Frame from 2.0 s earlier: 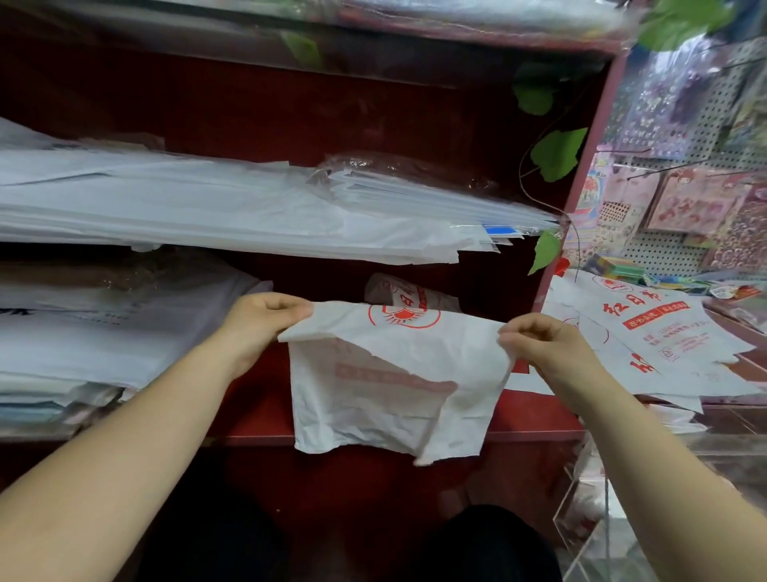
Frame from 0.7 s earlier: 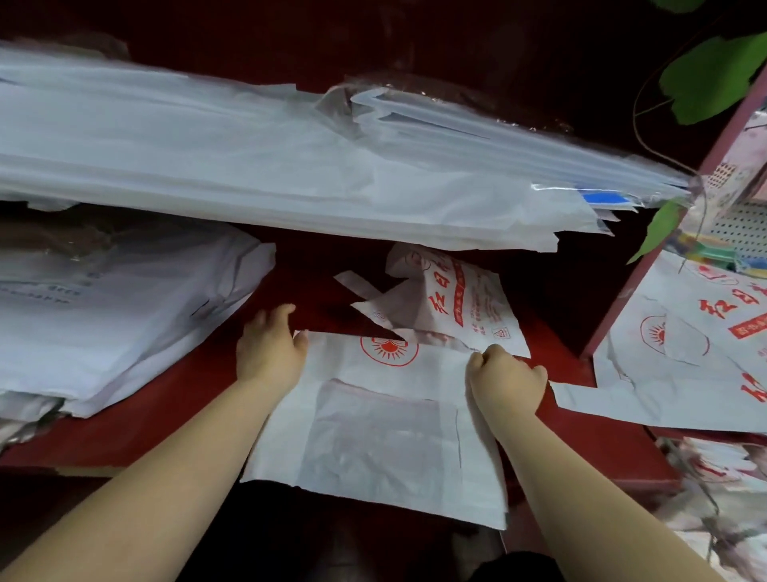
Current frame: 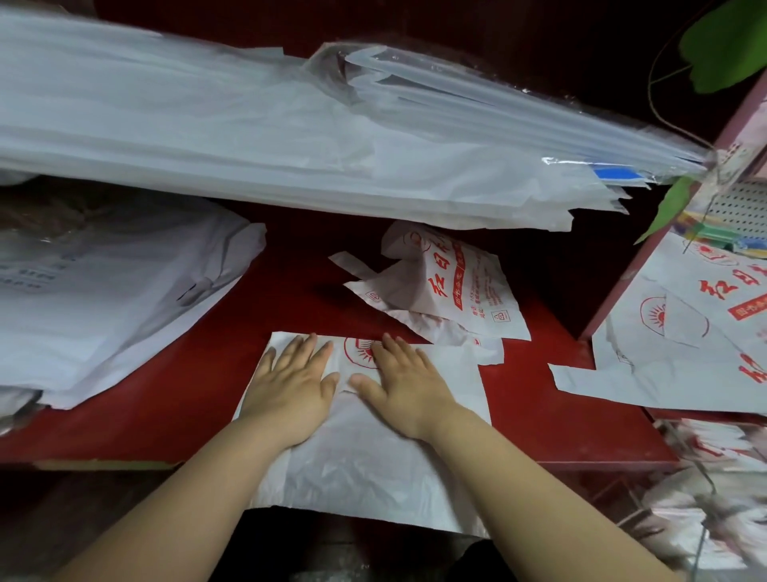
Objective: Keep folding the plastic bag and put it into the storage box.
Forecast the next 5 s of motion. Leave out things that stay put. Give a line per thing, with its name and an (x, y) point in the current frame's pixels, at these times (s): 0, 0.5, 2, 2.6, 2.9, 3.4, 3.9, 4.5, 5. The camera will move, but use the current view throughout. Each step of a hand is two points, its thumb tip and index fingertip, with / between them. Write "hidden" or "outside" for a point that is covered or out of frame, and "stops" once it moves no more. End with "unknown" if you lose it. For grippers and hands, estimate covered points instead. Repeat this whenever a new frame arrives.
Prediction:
white plastic bag with red print: (366, 432) (361, 429) (395, 403) (402, 396) (406, 394) (398, 396) (400, 399) (312, 413) (314, 407)
left hand: (333, 360)/(329, 322) (346, 379)/(336, 331) (290, 397)/(264, 447) (318, 366)/(295, 406) (312, 377)/(299, 385) (379, 382)/(371, 339) (370, 389)/(362, 342) (244, 488)/(242, 377) (241, 479)/(264, 444)
right hand: (351, 372)/(371, 332) (487, 455)/(461, 397) (506, 396)/(498, 402) (519, 381)/(511, 395) (516, 379)/(510, 394) (510, 378)/(513, 384) (407, 398)/(417, 355) (395, 407)/(397, 388) (372, 413)/(347, 378)

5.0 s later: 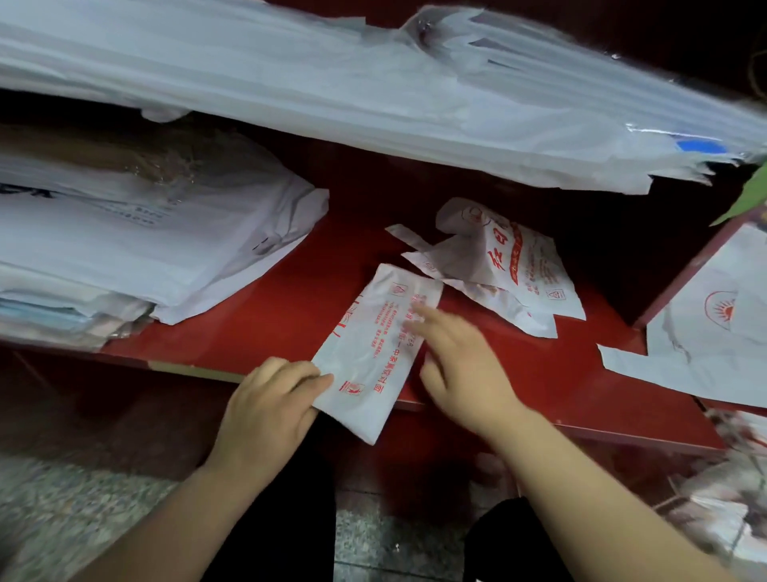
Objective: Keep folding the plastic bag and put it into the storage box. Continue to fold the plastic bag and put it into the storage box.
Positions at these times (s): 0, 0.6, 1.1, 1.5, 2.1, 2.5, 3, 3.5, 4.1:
white plastic bag with red print: (375, 348) (402, 343) (403, 339) (400, 334) (401, 349) (414, 354) (414, 342) (399, 344) (409, 364)
left hand: (310, 397)/(331, 372) (361, 409)/(385, 390) (386, 353)/(353, 384) (378, 359)/(359, 337) (375, 425)/(389, 377) (375, 395)/(381, 370) (382, 340)/(367, 315) (374, 366)/(391, 355) (388, 372)/(387, 345)
right hand: (427, 359)/(404, 328) (436, 402)/(426, 391) (442, 368)/(438, 378) (432, 348)/(435, 340) (416, 399)/(421, 381) (442, 399)/(436, 396) (440, 347)/(465, 384) (426, 363)/(423, 353) (438, 388)/(431, 380)

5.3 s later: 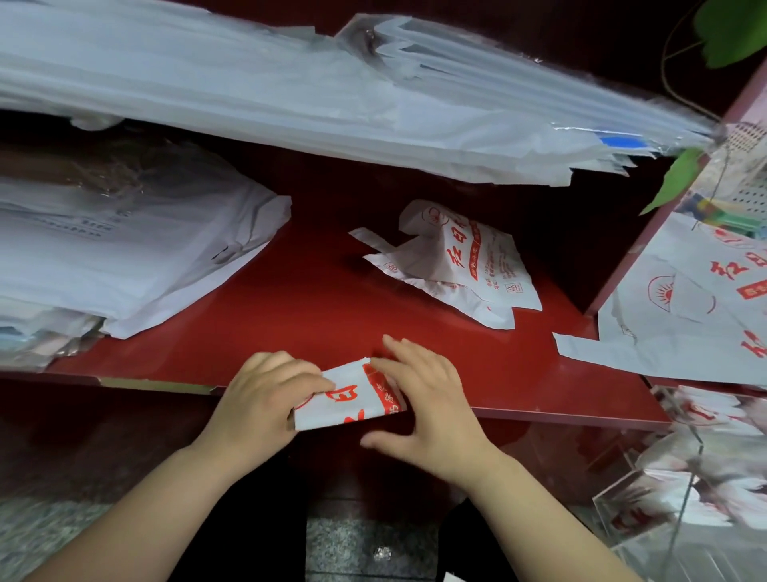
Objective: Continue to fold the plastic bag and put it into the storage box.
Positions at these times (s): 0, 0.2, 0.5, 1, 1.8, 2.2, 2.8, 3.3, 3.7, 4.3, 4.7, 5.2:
white plastic bag with red print: (348, 394) (378, 397) (489, 375) (756, 396) outside outside outside outside hidden hidden hidden hidden
white plastic bag with red print: (463, 260) (463, 260) (463, 260) (463, 260) (463, 260) (463, 260) (463, 260) (463, 260) (466, 260) (470, 265) (470, 354) (460, 391)
left hand: (317, 411)/(337, 382) (361, 397)/(376, 383) (472, 376)/(481, 361) (707, 368)/(724, 380) outside outside (757, 395)/(763, 393) (413, 350)/(399, 316) (395, 342)/(380, 295) (391, 330)/(384, 305) (393, 361)/(409, 398) (368, 402)/(379, 410)
right hand: (358, 429)/(365, 361) (392, 411)/(380, 389) (489, 404)/(505, 403) (750, 434)/(754, 422) outside outside outside (591, 359)/(586, 344) (457, 280)/(471, 268) (503, 273)/(504, 279) (444, 424)/(451, 430) (443, 414)/(441, 406)

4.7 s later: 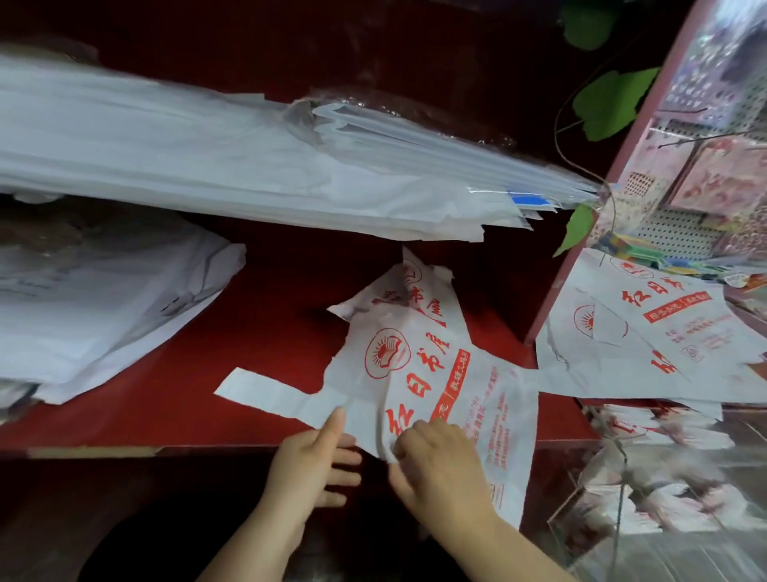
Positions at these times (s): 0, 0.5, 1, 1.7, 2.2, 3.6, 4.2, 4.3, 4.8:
white plastic bag with red print: (419, 390) (412, 427) (347, 446) (359, 431) (373, 456) (350, 416) stops
left hand: (345, 404)/(362, 439) (322, 447)/(334, 454) (238, 394)/(230, 424) (262, 403)/(273, 399) (247, 391)/(280, 393) (279, 319)/(269, 295) (320, 350)/(310, 321) (317, 353)/(309, 322) (321, 349)/(315, 314)
right hand: (395, 462)/(403, 467) (392, 452)/(393, 444) (393, 383)/(418, 352) (442, 375)/(431, 381) (485, 397)/(492, 402) (431, 341)/(433, 354) (322, 363)/(324, 337) (334, 367)/(336, 337) (399, 345)/(403, 329)

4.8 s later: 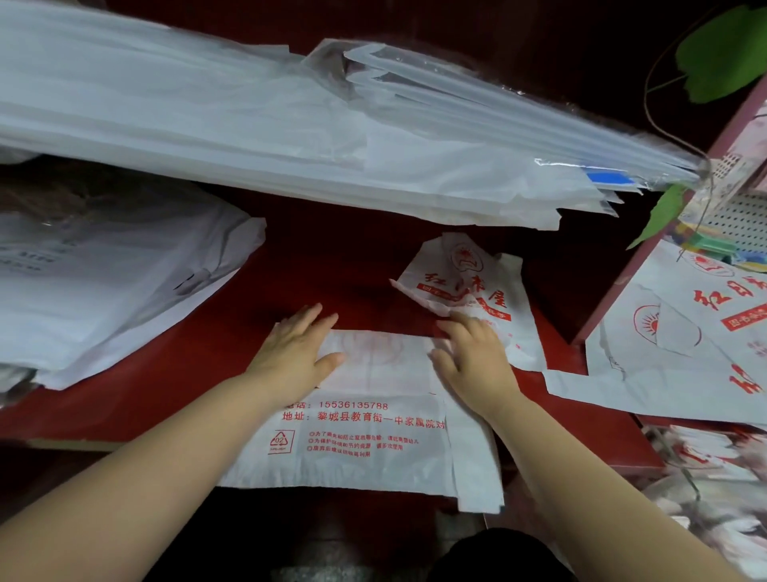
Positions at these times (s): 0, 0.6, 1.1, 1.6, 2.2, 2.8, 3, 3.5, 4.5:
white plastic bag with red print: (366, 414) (369, 417) (390, 409) (386, 409) (383, 402) (381, 396) (377, 395) (371, 398) (309, 397)
left hand: (344, 342)/(338, 301) (262, 523)/(265, 415) (266, 425)/(284, 435) (271, 361)/(257, 415) (291, 360)/(275, 314) (348, 384)/(346, 341) (335, 379)/(338, 338) (325, 382)/(327, 339) (206, 456)/(249, 428)
right hand: (431, 342)/(435, 323) (477, 494)/(465, 431) (505, 437)/(502, 452) (495, 400)/(510, 432) (490, 391)/(504, 415) (466, 381)/(498, 380) (473, 378)/(505, 367) (373, 406)/(376, 357) (387, 347)/(381, 331)

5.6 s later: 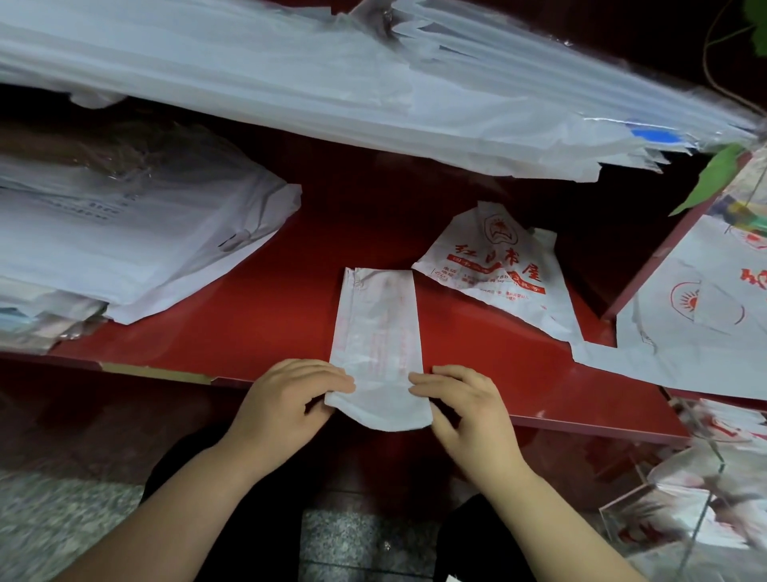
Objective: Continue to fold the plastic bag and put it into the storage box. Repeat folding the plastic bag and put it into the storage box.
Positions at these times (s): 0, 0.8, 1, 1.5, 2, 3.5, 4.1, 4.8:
white plastic bag with red print: (378, 348) (391, 336) (394, 338) (400, 360) (407, 349) (393, 374) (384, 360) (444, 405)
left hand: (329, 398)/(359, 385) (363, 371)/(351, 319) (371, 366)/(379, 333) (379, 431)/(401, 380) (381, 371)/(393, 343) (357, 415)/(373, 369) (355, 355)/(346, 310) (426, 404)/(437, 376)
right hand: (418, 397)/(405, 382) (429, 377)/(420, 348) (425, 388)/(408, 367) (413, 419)/(407, 367) (442, 409)/(426, 383) (432, 408)/(416, 373) (422, 339)/(440, 311) (439, 443)/(455, 366)

